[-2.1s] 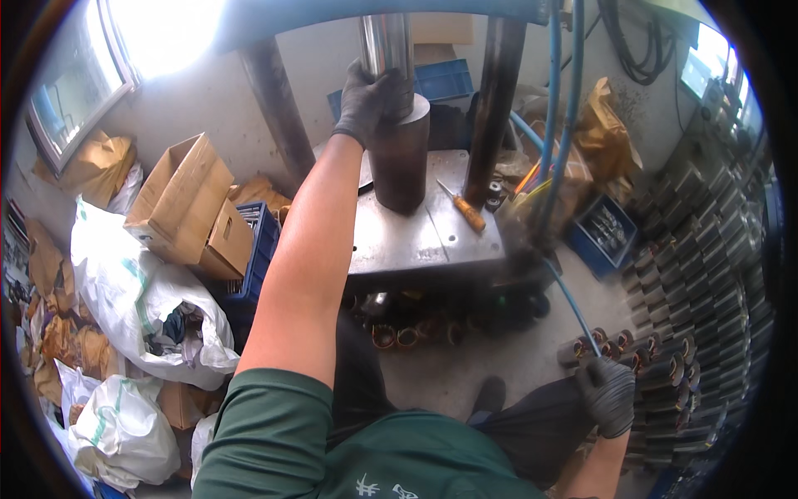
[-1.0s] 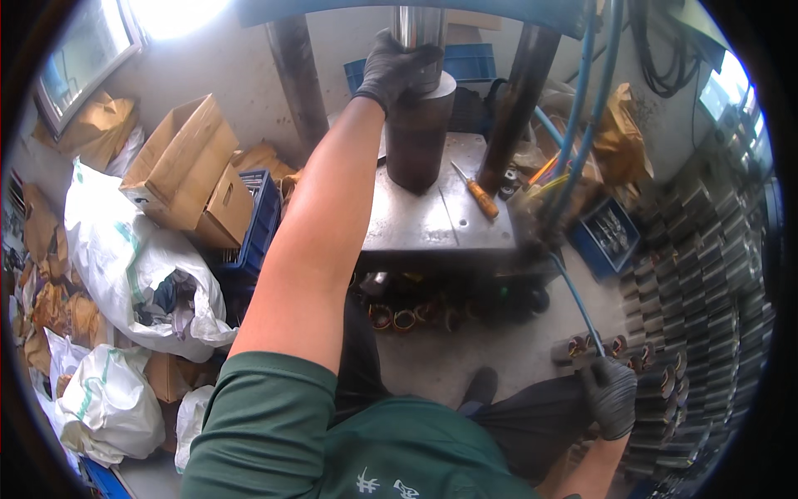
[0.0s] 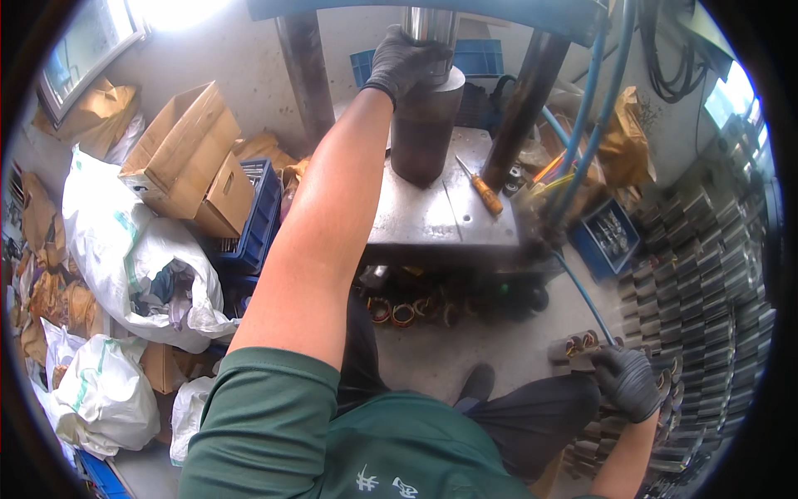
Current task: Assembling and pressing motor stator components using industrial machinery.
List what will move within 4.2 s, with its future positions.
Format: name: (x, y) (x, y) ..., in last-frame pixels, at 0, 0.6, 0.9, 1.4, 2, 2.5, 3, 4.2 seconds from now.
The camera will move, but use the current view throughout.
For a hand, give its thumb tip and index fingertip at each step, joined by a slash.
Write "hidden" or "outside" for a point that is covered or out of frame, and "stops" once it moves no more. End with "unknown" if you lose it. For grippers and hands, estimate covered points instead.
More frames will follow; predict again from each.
shiny steel motor housing: (430, 39) (429, 38) (429, 39) (430, 43) (421, 134) (407, 185) (397, 198) (422, 219)
blue press lever with ball knob: (586, 297) (589, 295) (589, 293) (597, 291) (606, 287) (614, 297) stops
left hand: (448, 52)/(422, 41) (448, 50)/(422, 45) (453, 52)/(419, 44) (449, 50)/(407, 24) (441, 148)/(412, 106) (413, 176)/(405, 184) (392, 172)/(369, 153) (414, 163)/(420, 160)
right hand: (604, 363)/(600, 353) (607, 360)/(601, 351) (614, 352)/(608, 343) (653, 168)/(662, 156) (640, 299)/(646, 284) (411, 232)/(443, 180) (403, 236)/(418, 185) (468, 151)/(475, 144)

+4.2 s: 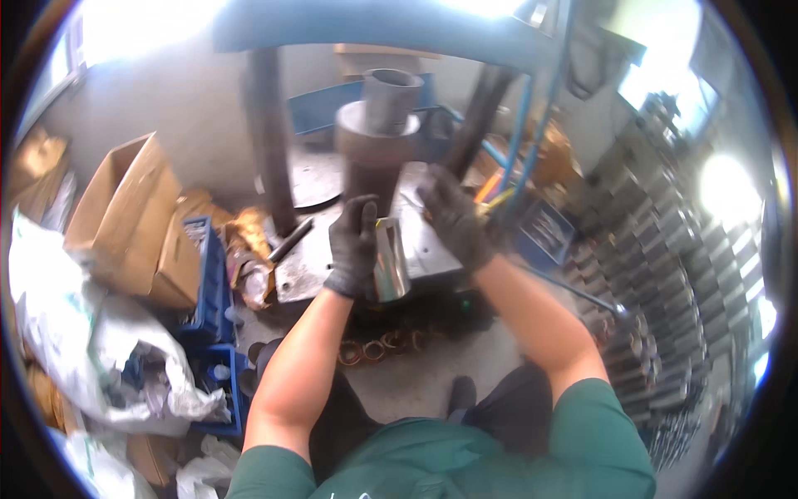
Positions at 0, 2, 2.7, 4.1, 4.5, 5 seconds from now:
shiny steel motor housing: (385, 258) (683, 379) hidden hidden hidden hidden
wound stator with colored leads: hidden hidden hidden hidden (349, 300) (330, 220)
wound stator with colored leads: hidden hidden hidden (370, 356) (381, 307) (354, 247)
left hand: (370, 206)/(373, 201) (436, 327)/(440, 318) (370, 361)/(374, 351) (372, 370)/(367, 358) (361, 330)/(370, 304) (364, 263)/(349, 226)
right hand: (423, 188)/(424, 179) (689, 341)/(690, 337) (476, 308)/(482, 301) (444, 341)/(441, 331) (456, 302)/(452, 287) (444, 311)/(441, 294)

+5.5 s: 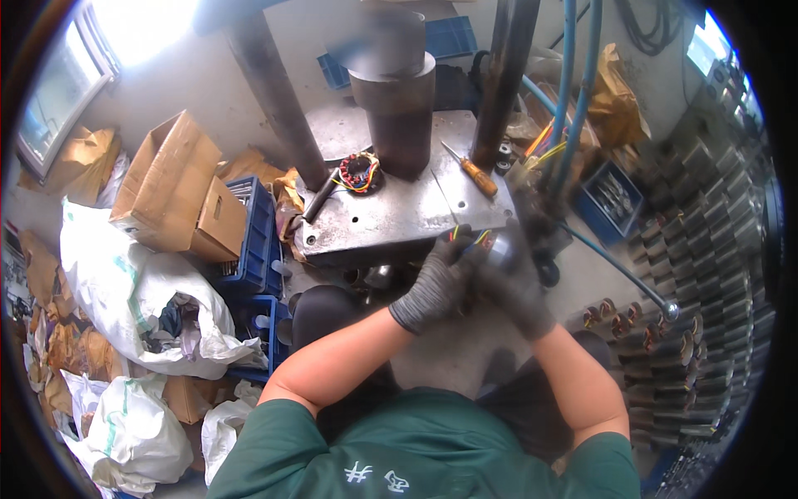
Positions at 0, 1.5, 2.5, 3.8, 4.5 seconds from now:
wound stator with colored leads: (479, 252) (503, 263) (478, 231) (398, 189) (425, 199)
left hand: (477, 245)/(472, 230) (501, 277)/(493, 217) (471, 226)/(478, 204) (358, 178)/(418, 173) (392, 190)/(439, 187)
right hand: (483, 269)/(508, 218) (546, 248)/(507, 229) (516, 236)/(504, 226) (506, 202)/(505, 196) (519, 216)/(515, 208)

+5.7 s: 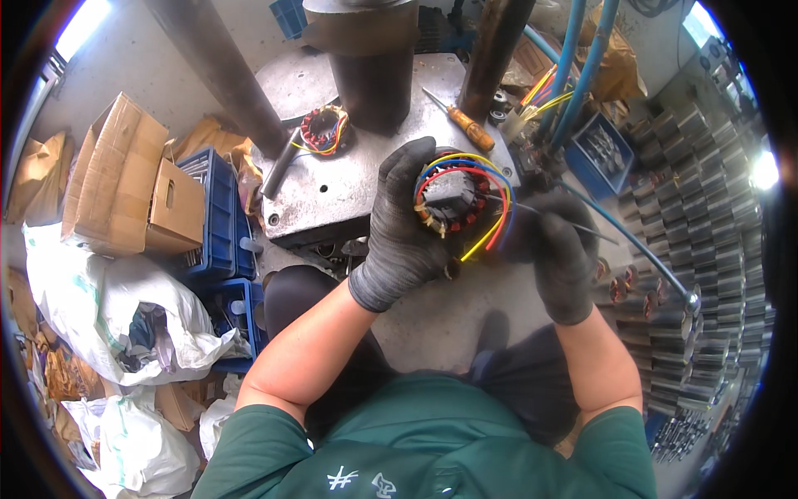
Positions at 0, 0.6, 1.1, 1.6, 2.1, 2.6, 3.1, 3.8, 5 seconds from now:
wound stator with colored leads: (453, 195) (454, 198) (459, 198) (458, 199) (469, 207) (462, 205) (480, 222) (471, 218) (462, 216)
thin metal rod: (549, 217) (541, 215) (543, 219) (528, 208) (525, 212) (523, 208) (550, 231) (536, 237) hidden
left hand: (483, 227)/(429, 150) (477, 227)/(435, 148) (480, 225)/(434, 148) (480, 227)/(437, 149) (484, 230)/(448, 154) (480, 230)/(447, 155) (469, 224)/(471, 165) (473, 219)/(460, 161) (485, 251)/(448, 160)
right hand: (551, 218)/(533, 207) (554, 212)/(528, 209) (553, 219)/(531, 208) (551, 206)/(530, 199) (559, 210)/(539, 205) (555, 206)/(537, 200) (547, 229)/(533, 223) (523, 237)/(515, 227) (463, 191)/(459, 174)

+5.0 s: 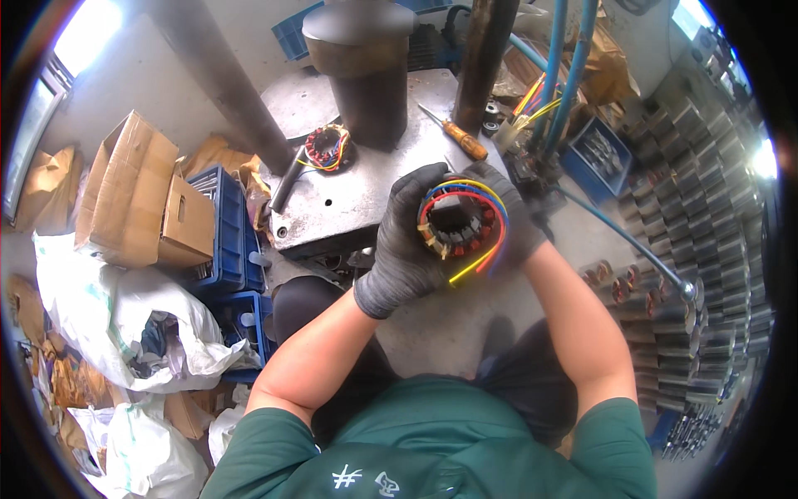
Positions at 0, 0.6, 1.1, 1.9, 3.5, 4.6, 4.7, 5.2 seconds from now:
wound stator with colored leads: (456, 223) (453, 217) (474, 248) hidden (439, 78) outside outside outside
left hand: (479, 254)/(438, 170) (472, 251)/(426, 165) (452, 232)/(467, 204) (449, 214)/(454, 187) (423, 134)/(426, 65) outside outside outside
right hand: (457, 200)/(453, 184) (498, 176)/(440, 177) (508, 211)/(484, 203) (467, 256)/(481, 215) (523, 143)/(470, 125) (442, 226)/(421, 192) (443, 230)/(423, 197) (443, 248)/(428, 210)

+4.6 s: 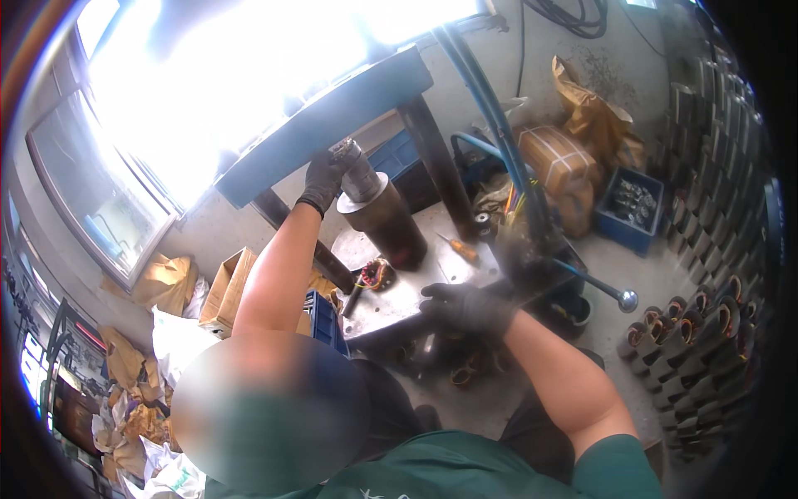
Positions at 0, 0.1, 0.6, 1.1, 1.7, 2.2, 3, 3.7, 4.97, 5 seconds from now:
shiny steel motor housing: hidden hidden hidden hidden (359, 446) (377, 448) (331, 305) (356, 134) (328, 132) (326, 133)
left hand: (357, 151)/(348, 151) (361, 153)/(352, 157) (357, 161)/(342, 162) (337, 203)/(319, 185) (358, 440)/(350, 438) (387, 447)/(377, 448) (316, 312)/(326, 294) (374, 150)/(335, 114) (340, 119)/(315, 118) (339, 119)/(314, 121)
right hand: (422, 309)/(425, 293) (425, 312)/(428, 296) (430, 324)/(433, 304) (468, 330)/(460, 314) (672, 272)/(670, 232) (621, 145)/(622, 132) (599, 146)/(600, 134) (585, 152)/(583, 142) stops

